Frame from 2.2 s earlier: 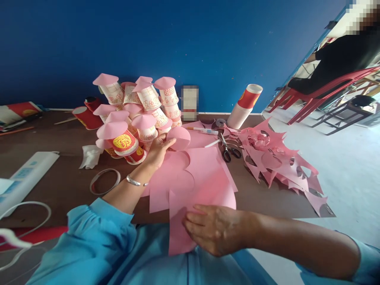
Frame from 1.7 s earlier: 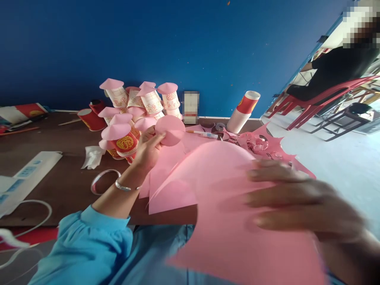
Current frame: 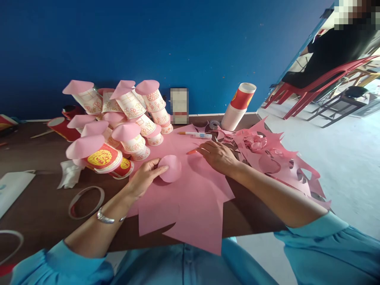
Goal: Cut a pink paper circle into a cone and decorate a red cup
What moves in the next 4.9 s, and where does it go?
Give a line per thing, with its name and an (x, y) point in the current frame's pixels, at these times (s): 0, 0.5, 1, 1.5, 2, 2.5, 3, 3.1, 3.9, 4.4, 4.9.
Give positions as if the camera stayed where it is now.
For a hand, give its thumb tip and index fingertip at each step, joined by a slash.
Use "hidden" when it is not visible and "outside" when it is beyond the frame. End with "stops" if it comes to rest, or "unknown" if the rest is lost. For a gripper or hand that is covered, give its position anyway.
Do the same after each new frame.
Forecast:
pink paper circle: (170, 169) (168, 165) (166, 161) (174, 166) (176, 167) (174, 166) (178, 161) (178, 160) (180, 166) stops
large pink paper sheet: (196, 201) (196, 201) (196, 190) (201, 181) stops
white and blue glue stick: (204, 135) (204, 135) (204, 135) (204, 135) (204, 135) (204, 135) (204, 135) (204, 135) (204, 135) (202, 132) (182, 154)
white pen with red cap: (197, 150) (201, 142) (215, 143) stops
left hand: (171, 166)/(169, 168) (166, 162)/(165, 163) (163, 160)/(161, 163) (173, 167)/(169, 156) (167, 166)/(170, 158) (167, 166)/(171, 158) (178, 169)/(181, 157) (177, 165)/(176, 157) (183, 157)/(182, 153) (176, 153)/(179, 148) (183, 158)/(183, 154)
right hand: (205, 152)/(197, 151) (205, 143)/(202, 144) (190, 207)/(177, 194) (193, 171)/(190, 173) (204, 140)/(204, 136) (198, 147)/(196, 145) (195, 152)/(194, 152) (196, 152)/(194, 151) (195, 168)/(198, 173) (206, 133)/(204, 133) (184, 151)/(185, 153)

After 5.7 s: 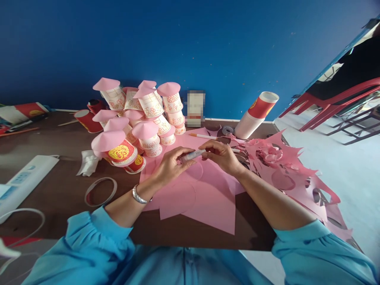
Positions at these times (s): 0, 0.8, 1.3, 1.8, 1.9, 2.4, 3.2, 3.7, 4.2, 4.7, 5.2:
white and blue glue stick: (194, 154) (198, 152) (208, 142) (193, 155) (192, 155) (192, 158) (190, 159) (194, 155) (199, 157) stops
left hand: (195, 161)/(194, 153) (191, 158)/(191, 153) (182, 155)/(182, 154) (194, 158)/(192, 152) (195, 158)/(192, 155) (196, 161)/(193, 158) (195, 160)/(192, 158) (198, 164)/(193, 150) (184, 177)/(187, 177) stops
right hand: (200, 155)/(199, 152) (204, 150)/(199, 152) (213, 144)/(210, 141) (200, 155)/(198, 157) (200, 153)/(199, 162) (203, 149)/(205, 164) (201, 150)/(204, 164) (201, 154)/(200, 152) (195, 158)/(198, 156) (190, 164)/(194, 164) (191, 163)/(196, 163)

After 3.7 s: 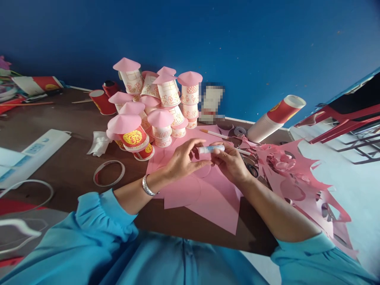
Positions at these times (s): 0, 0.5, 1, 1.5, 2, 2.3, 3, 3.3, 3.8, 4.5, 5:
white and blue glue stick: (211, 149) (213, 153) (208, 157) (210, 155) (212, 153) (216, 150) (214, 152) (207, 155) (208, 155) (227, 144) (212, 151)
left hand: (209, 159)/(205, 145) (192, 171)/(194, 171) (193, 172)/(193, 171) (193, 172)/(194, 170) (193, 172)/(194, 170) (192, 172)/(194, 169) (192, 171)/(193, 170) (193, 172)/(193, 170) (192, 171)/(194, 170) (192, 171)/(193, 170) (199, 167)/(196, 150)
right hand: (215, 149)/(212, 148) (206, 153)/(209, 152) (200, 159)/(204, 159) (201, 158)/(205, 158) (206, 155)/(209, 156) (210, 151)/(213, 153) (206, 154)/(209, 154) (201, 156)/(204, 158) (201, 156)/(204, 156) (218, 145)/(221, 145) (216, 151)/(214, 145)

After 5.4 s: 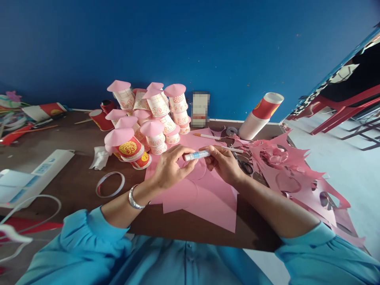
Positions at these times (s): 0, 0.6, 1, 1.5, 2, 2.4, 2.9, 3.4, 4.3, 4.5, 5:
pink paper circle: (195, 169) (195, 169) (195, 169) (195, 169) (195, 169) (195, 169) (195, 169) (195, 169) (194, 166) (196, 161) (196, 152)
white and blue glue stick: (197, 155) (193, 154) (191, 154) (198, 149) (194, 154) (193, 157) (207, 147) (211, 143) stops
left hand: (195, 158)/(195, 156) (192, 157)/(191, 155) (192, 157)/(190, 156) (175, 164)/(179, 163) (186, 158)/(185, 155) (186, 158)/(186, 159) (185, 161)/(191, 155) (189, 168)/(191, 155) (190, 167)/(191, 154) (192, 165)/(189, 148) (194, 150)/(191, 152)
right hand: (209, 147)/(200, 153) (203, 150)/(202, 153) (202, 155)/(203, 153) (206, 146)/(205, 149) (200, 153)/(201, 152) (198, 157)/(197, 158) (217, 148)/(212, 146) (202, 165)/(207, 160) (200, 170)/(203, 164) (201, 165)/(204, 164) (200, 156)/(204, 156)

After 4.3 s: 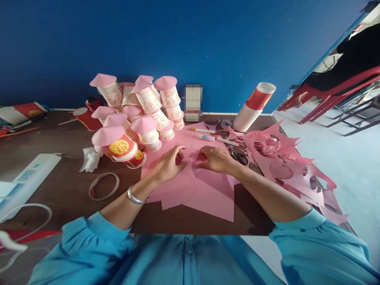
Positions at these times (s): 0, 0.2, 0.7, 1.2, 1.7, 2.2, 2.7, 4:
pink paper circle: (190, 161) (191, 156) (191, 146) (180, 141) (184, 150) (186, 150) stops
left hand: (186, 162)/(186, 149) (188, 160)/(184, 143) (189, 145)/(186, 147) (183, 142)/(180, 148) (188, 152)/(182, 158) (192, 151)/(182, 159) (193, 152)/(184, 160) (199, 163)/(189, 162)
right hand: (196, 165)/(200, 159) (197, 160)/(200, 158) (196, 150)/(200, 151) (194, 148)/(198, 152) (193, 150)/(198, 155) (193, 151)/(197, 154) (193, 151)/(196, 147) (190, 154)/(195, 156)

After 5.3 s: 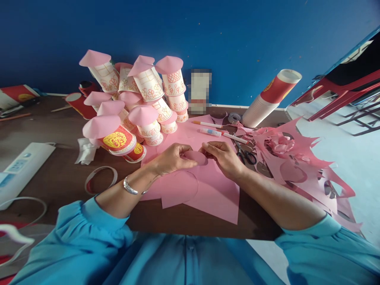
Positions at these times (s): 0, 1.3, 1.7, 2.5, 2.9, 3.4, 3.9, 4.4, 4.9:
left hand: (199, 164)/(195, 162) (196, 152)/(196, 153) (197, 156)/(190, 157) (198, 154)/(189, 156) (196, 149)/(192, 154) (194, 149)/(189, 154) (192, 147)/(189, 151) (194, 148)/(186, 154) (197, 152)/(187, 155)
right hand: (201, 143)/(202, 157) (197, 158)/(198, 158) (194, 164)/(194, 160) (194, 163)/(191, 158) (197, 156)/(199, 159) (200, 151)/(203, 159) (201, 149)/(203, 156) (196, 160)/(195, 158) (194, 165)/(191, 160)

